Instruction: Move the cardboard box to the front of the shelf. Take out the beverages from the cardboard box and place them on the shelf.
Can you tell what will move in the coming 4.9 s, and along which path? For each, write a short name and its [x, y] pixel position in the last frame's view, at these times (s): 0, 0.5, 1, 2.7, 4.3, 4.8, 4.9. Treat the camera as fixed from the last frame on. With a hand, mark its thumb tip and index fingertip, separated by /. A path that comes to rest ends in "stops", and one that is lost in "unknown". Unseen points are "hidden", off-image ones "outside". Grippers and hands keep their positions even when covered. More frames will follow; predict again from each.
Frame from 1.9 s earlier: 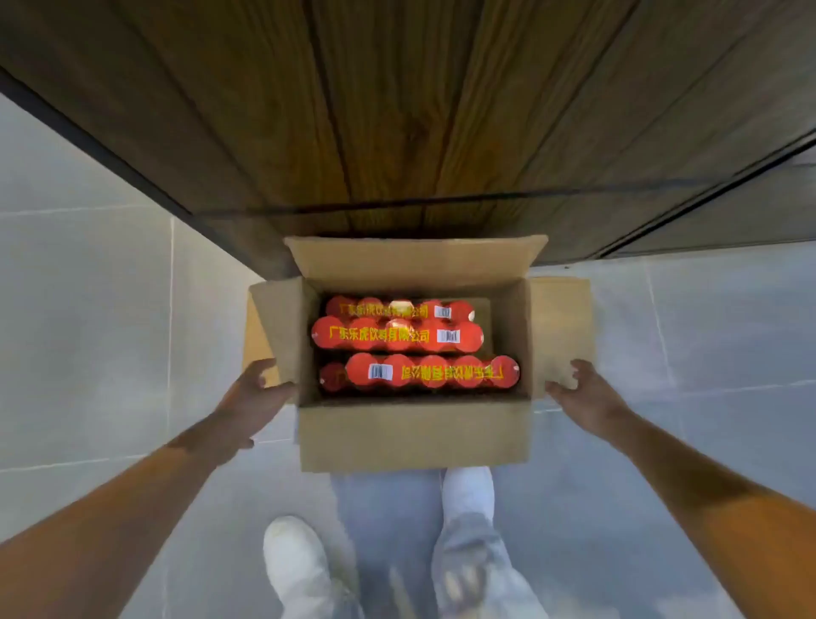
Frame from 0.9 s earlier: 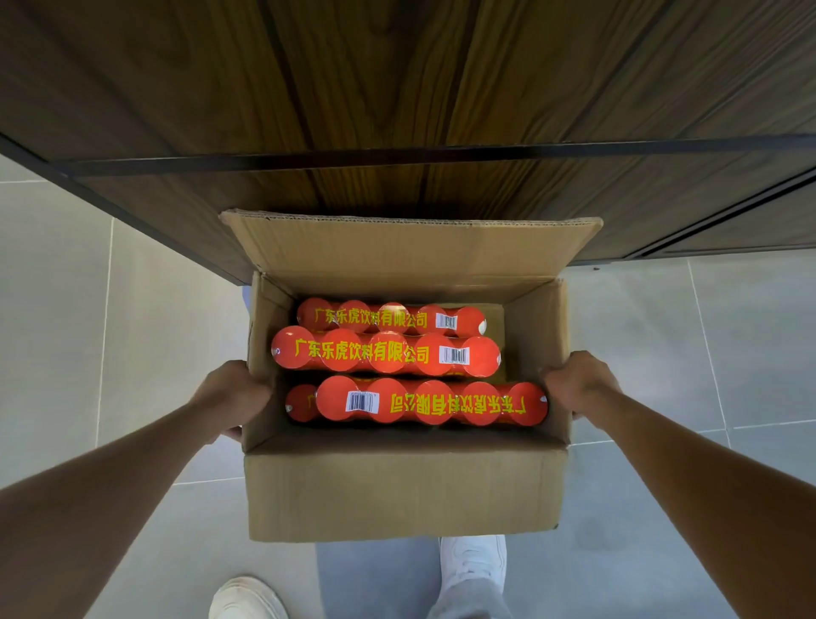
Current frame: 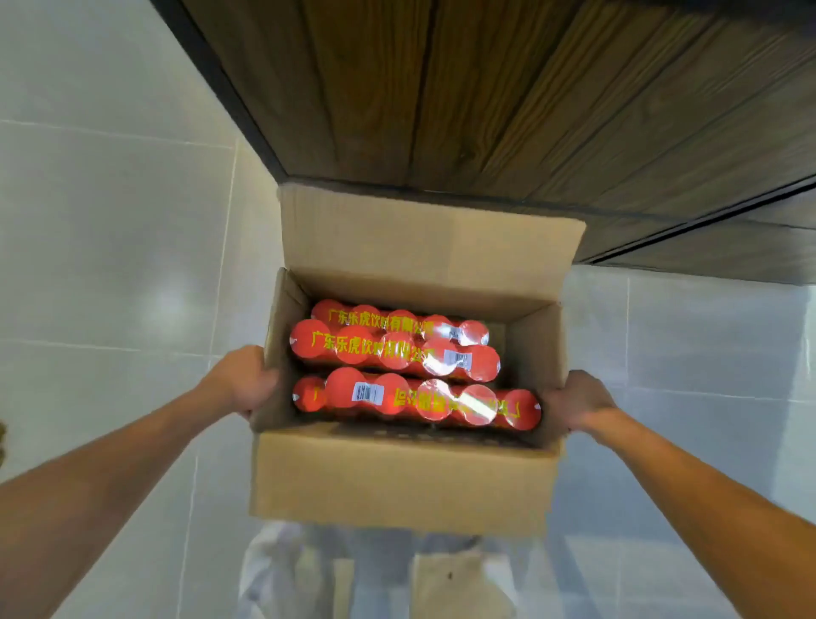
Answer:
open cardboard box: [413, 364] [325, 499] outside outside outside outside outside
red shrink-wrapped drink pack: [394, 351] [194, 559] hidden hidden outside outside outside
red shrink-wrapped drink pack: [433, 400] outside hidden hidden outside stops
left hand: [280, 372]/[271, 395] outside unknown
right hand: [543, 387]/[554, 404] [701, 476]/[730, 484] unknown

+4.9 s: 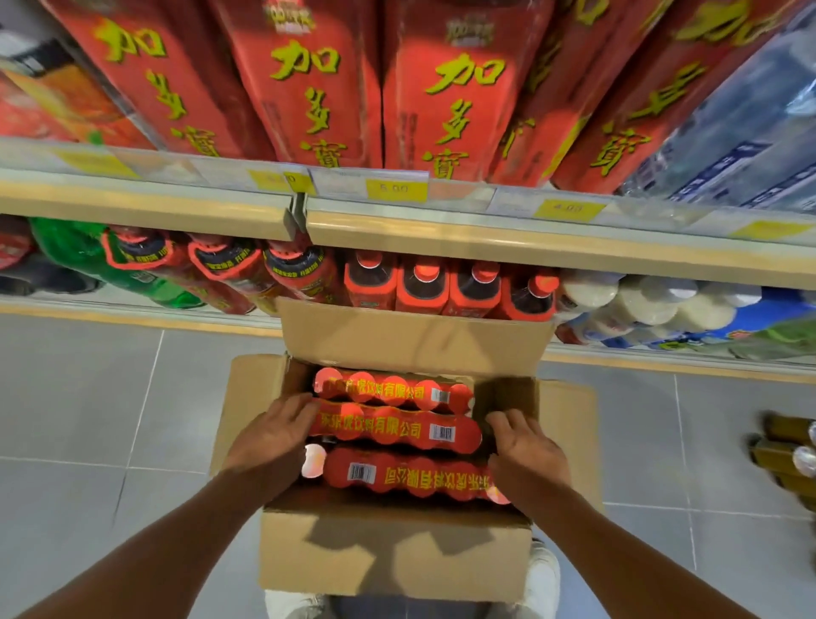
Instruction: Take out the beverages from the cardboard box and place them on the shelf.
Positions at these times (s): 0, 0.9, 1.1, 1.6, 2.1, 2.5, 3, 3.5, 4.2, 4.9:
red shrink-wrapped drink pack: [389, 428] [387, 425] [398, 414] hidden hidden hidden hidden hidden hidden hidden
left hand: [299, 440]/[320, 399] [319, 416]/[334, 386] [315, 420]/[327, 383] unknown
right hand: [490, 445]/[487, 420] [451, 448]/[457, 407] [484, 428]/[479, 393] unknown

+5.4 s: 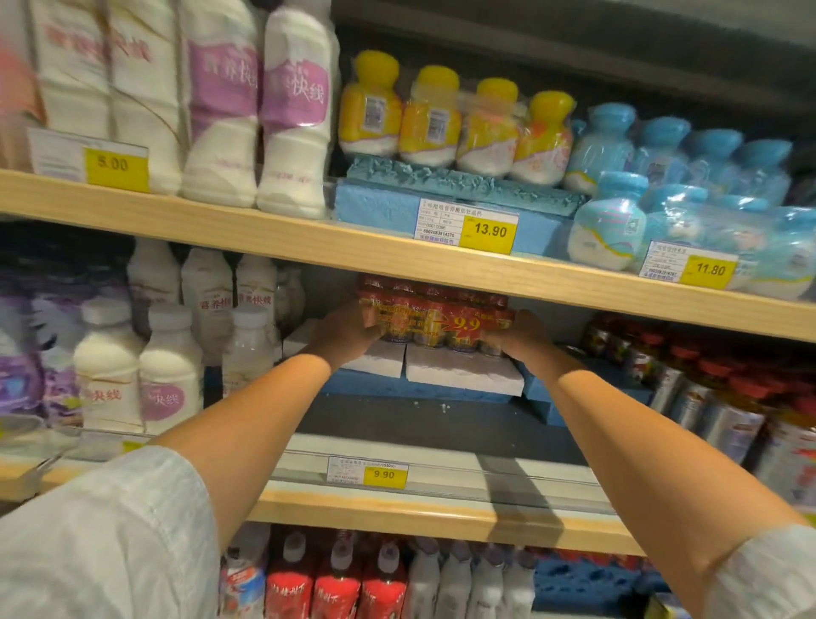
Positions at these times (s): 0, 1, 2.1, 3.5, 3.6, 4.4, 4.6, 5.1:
left hand: [385, 329]/[381, 320] [225, 564]/[253, 428] outside outside outside outside outside outside
right hand: [469, 331]/[486, 334] [260, 605]/[311, 463] outside outside outside outside outside outside

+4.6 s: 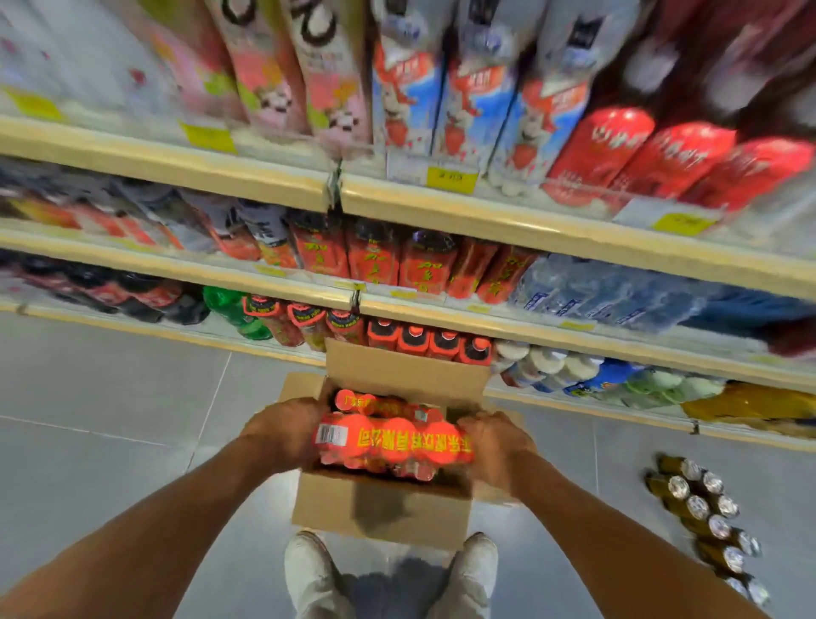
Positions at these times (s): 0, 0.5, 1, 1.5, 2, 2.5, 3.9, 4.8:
red shrink-wrapped drink pack: [395, 443] [331, 378] hidden hidden hidden hidden hidden hidden
left hand: [336, 448]/[331, 424] [7, 412]/[79, 253] unknown
right hand: [464, 458]/[453, 425] [624, 481]/[604, 308] unknown

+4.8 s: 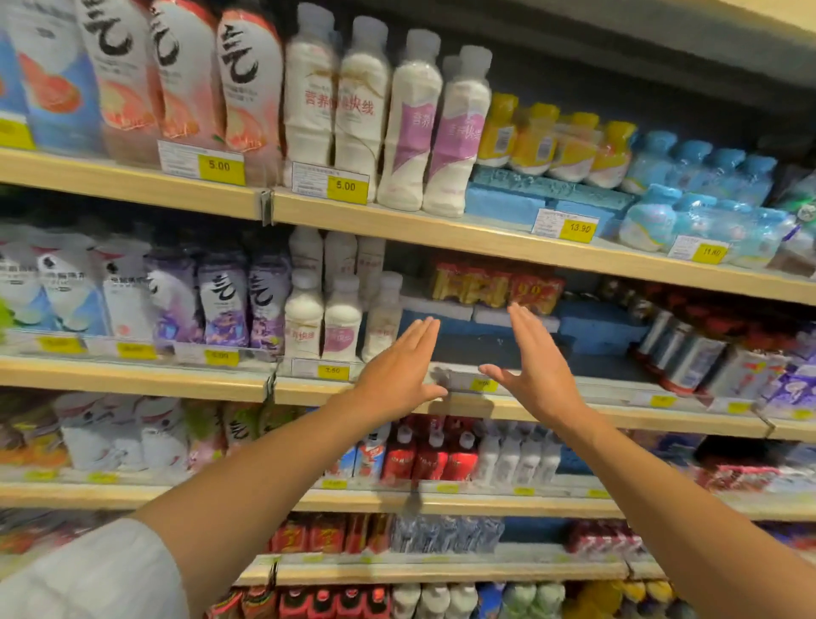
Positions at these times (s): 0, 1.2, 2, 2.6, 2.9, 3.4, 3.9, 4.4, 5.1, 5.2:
red shrink-wrapped drink pack: hidden outside outside outside outside outside outside outside [298, 609] [293, 575]
left hand: [447, 388]/[435, 316] outside outside outside outside outside outside outside outside/[220, 618] [212, 614]/[199, 570]
right hand: [481, 366]/[513, 307] outside outside outside outside outside outside outside outside/[373, 590] [368, 591]/[379, 556]

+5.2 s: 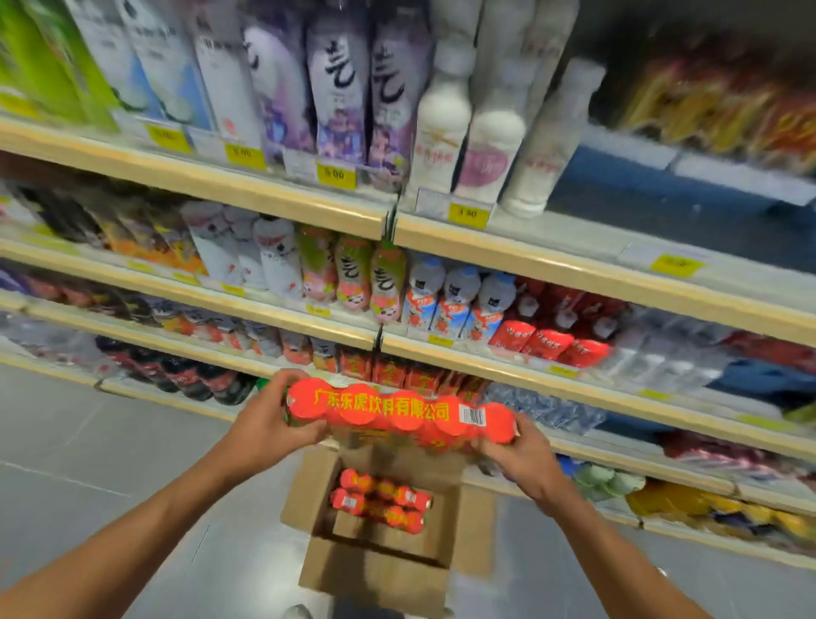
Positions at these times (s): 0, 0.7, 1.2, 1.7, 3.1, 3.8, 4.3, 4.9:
red shrink-wrapped drink pack: [400, 415] [429, 319] [621, 270] [782, 201] [717, 210] [700, 183] [708, 181] [710, 184]
left hand: [330, 431]/[317, 390] [300, 333]/[268, 218] [498, 272]/[492, 165] [682, 193]/[634, 119] [637, 191]/[593, 190] [627, 173]/[597, 139] [637, 172]/[603, 137] [686, 194]/[645, 173]
right hand: [473, 448]/[487, 420] [544, 378]/[564, 341] [728, 333]/[746, 298] outside outside [784, 213]/[787, 209] [787, 208]/[800, 208] [805, 222]/outside

